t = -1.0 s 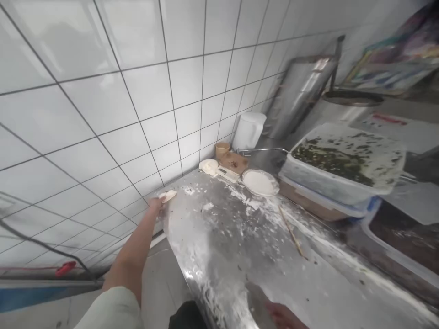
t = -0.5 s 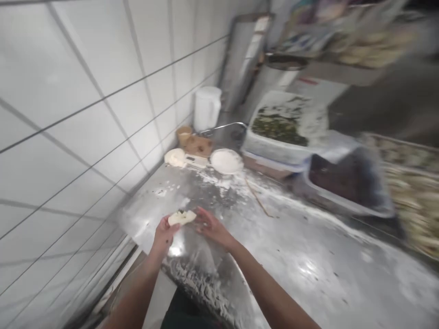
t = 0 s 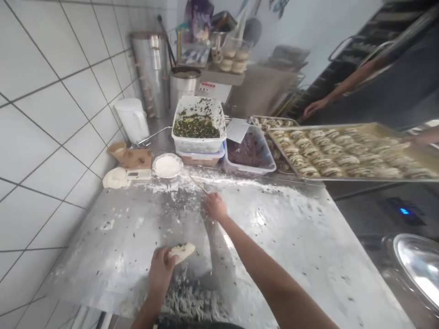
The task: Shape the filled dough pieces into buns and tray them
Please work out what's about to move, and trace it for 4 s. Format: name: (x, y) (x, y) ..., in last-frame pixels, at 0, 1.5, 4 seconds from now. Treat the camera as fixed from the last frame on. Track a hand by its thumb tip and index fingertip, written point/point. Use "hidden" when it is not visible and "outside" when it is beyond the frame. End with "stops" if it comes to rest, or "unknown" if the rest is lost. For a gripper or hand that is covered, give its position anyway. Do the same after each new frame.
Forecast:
wooden chopstick: (201, 188) hidden (231, 214)
left hand: (174, 254)/(169, 248) (163, 262)/(162, 262) unknown
right hand: (208, 205)/(206, 202) (194, 239)/(190, 239) (224, 238)/(223, 232)

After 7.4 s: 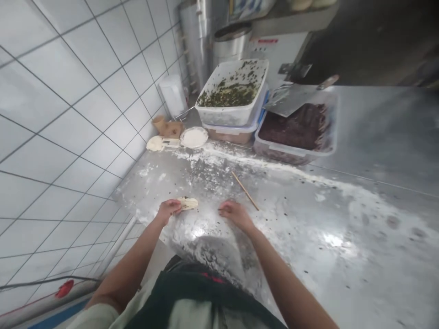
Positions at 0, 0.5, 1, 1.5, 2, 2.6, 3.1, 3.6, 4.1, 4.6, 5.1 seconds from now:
left hand: (182, 204)/(180, 203) (179, 206)/(183, 203) (183, 205)/(185, 195) (169, 207)/(168, 199) (174, 208)/(173, 199) (174, 213)/(173, 206) (164, 214)/(163, 208) (164, 202)/(164, 192) (167, 201)/(174, 197) (168, 209)/(171, 210) (202, 226)/(207, 222)
right hand: (220, 213)/(221, 210) (190, 204)/(186, 204) (186, 199)/(185, 199) (246, 241)/(243, 227) (280, 276)/(278, 261) (304, 266)/(294, 255) (286, 239)/(280, 226) (251, 234)/(248, 224) (245, 238)/(239, 226) (249, 242)/(244, 233) unknown

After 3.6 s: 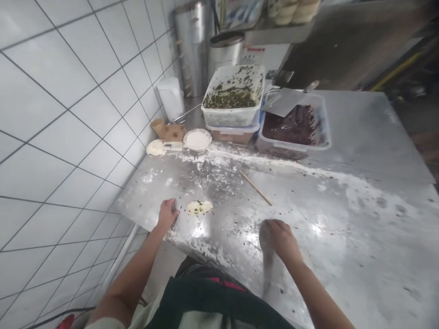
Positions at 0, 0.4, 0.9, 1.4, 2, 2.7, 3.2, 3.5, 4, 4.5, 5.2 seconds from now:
dough piece with green scallion filling: (199, 207) (199, 207) (199, 207) (199, 207) (199, 207) (199, 207) (203, 209) (202, 207) (199, 208) (213, 199) (283, 244)
left hand: (175, 211)/(173, 200) (179, 209)/(186, 204) (182, 218)/(183, 218) (222, 231)/(226, 226) (238, 231)/(241, 227) (241, 237)/(242, 241) (202, 207)/(203, 208) (195, 208)/(197, 204) (191, 212)/(191, 205) (206, 204)/(210, 196) (291, 265)/(287, 247)
right hand: (272, 232)/(266, 222) (267, 237)/(258, 226) (272, 241)/(265, 232) unknown

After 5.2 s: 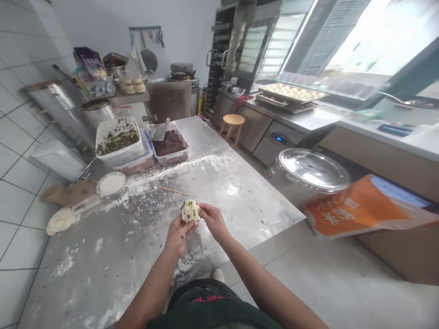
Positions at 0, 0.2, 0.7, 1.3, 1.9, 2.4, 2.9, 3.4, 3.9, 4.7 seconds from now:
dough piece with green scallion filling: (190, 212) (197, 215) (185, 223) (166, 234) (160, 230) (160, 230) (163, 231) (165, 232) (163, 227) (244, 199)
left hand: (194, 219)/(191, 211) (203, 222)/(198, 213) (187, 228)/(185, 222) (167, 238)/(162, 227) (150, 245)/(146, 238) (159, 246)/(161, 245) (159, 229)/(155, 221) (167, 233)/(162, 223) unknown
right hand: (197, 208)/(193, 207) (204, 215)/(200, 216) (196, 230)/(192, 238) (168, 234)/(171, 240) (182, 240)/(180, 241) (172, 240)/(170, 241) (163, 238)/(157, 227) (214, 239)/(209, 232) (165, 235)/(165, 235) (336, 219)/(319, 219)

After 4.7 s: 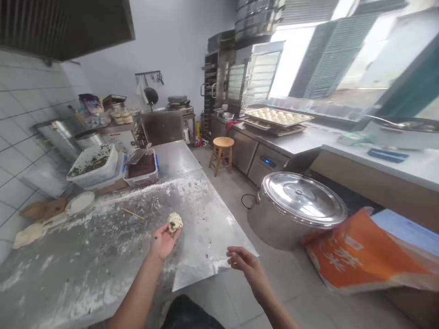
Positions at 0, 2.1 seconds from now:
dough piece with green scallion filling: (174, 222) (214, 136)
left hand: (169, 223)/(172, 218) (215, 132)/(215, 132)
right hand: (230, 250)/(227, 249) (220, 135)/(214, 133)

